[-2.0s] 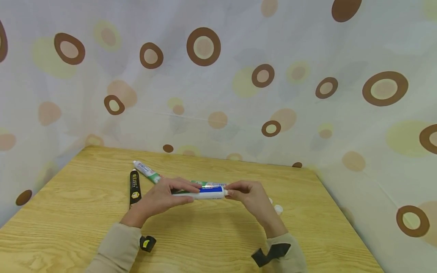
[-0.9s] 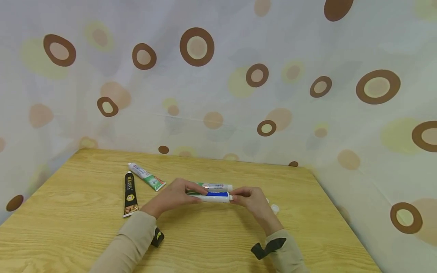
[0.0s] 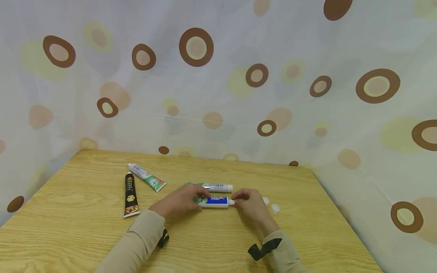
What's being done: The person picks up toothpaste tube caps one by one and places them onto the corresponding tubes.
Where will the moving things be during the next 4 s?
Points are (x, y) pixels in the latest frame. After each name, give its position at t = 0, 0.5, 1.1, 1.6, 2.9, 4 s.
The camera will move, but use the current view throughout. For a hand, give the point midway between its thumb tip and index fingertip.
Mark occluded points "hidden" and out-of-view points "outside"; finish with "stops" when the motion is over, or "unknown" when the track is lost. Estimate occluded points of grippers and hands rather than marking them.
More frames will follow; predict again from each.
black toothpaste tube: (131, 195) (131, 195) (131, 195) (131, 195) (126, 194) (118, 185)
left hand: (212, 201) (212, 198) (182, 174) (147, 169) (138, 190) (132, 180)
right hand: (238, 198) (240, 196) (265, 185) (269, 192) (269, 197) (269, 198)

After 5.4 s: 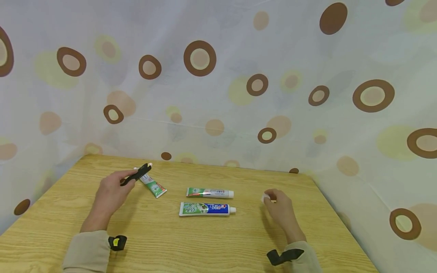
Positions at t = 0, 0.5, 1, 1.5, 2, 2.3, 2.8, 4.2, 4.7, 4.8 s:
black toothpaste tube: (135, 176) (148, 175) (160, 178) (167, 180) (179, 185) (189, 189) (196, 194) stops
white toothpaste cap: (266, 199) (260, 195) (251, 194) (241, 190) (229, 188) (225, 189) (222, 192) (223, 195) stops
left hand: (145, 174) (157, 174) (165, 178) (173, 181) (184, 185) (195, 188) (200, 192) stops
right hand: (268, 192) (262, 189) (253, 188) (244, 185) (232, 184) (229, 185) (226, 188) stops

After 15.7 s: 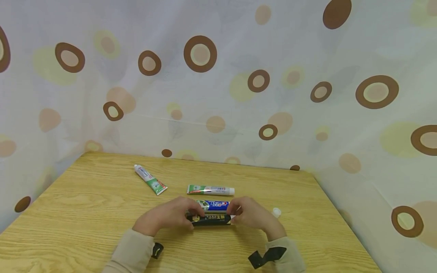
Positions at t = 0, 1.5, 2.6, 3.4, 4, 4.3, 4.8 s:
left hand: (205, 220) (194, 198) (166, 178) (165, 184) (157, 177) (156, 175) (150, 173)
right hand: (234, 215) (247, 199) (271, 204) (276, 208) stops

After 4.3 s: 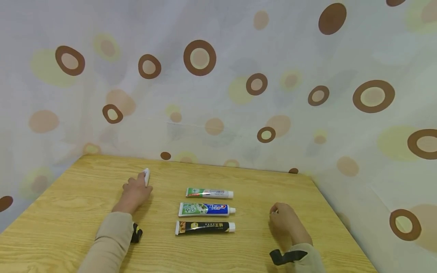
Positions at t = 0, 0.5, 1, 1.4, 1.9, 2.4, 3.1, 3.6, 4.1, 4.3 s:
white and green toothpaste tube: (145, 180) (141, 179) (145, 174) (150, 172) (158, 171) (167, 173) (182, 180) (191, 188) (197, 194) (198, 195)
white toothpaste cap: hidden hidden hidden (269, 204) (265, 201) (258, 197) (245, 194) (233, 193) (224, 194) (223, 195)
left hand: (155, 177) (149, 175) (154, 171) (159, 170) (166, 171) (173, 173) (187, 181) (196, 188) (201, 194) (202, 194)
right hand: (275, 211) (276, 210) (273, 205) (270, 199) (264, 197) (259, 194) (247, 191) (236, 189) (228, 190) (228, 190)

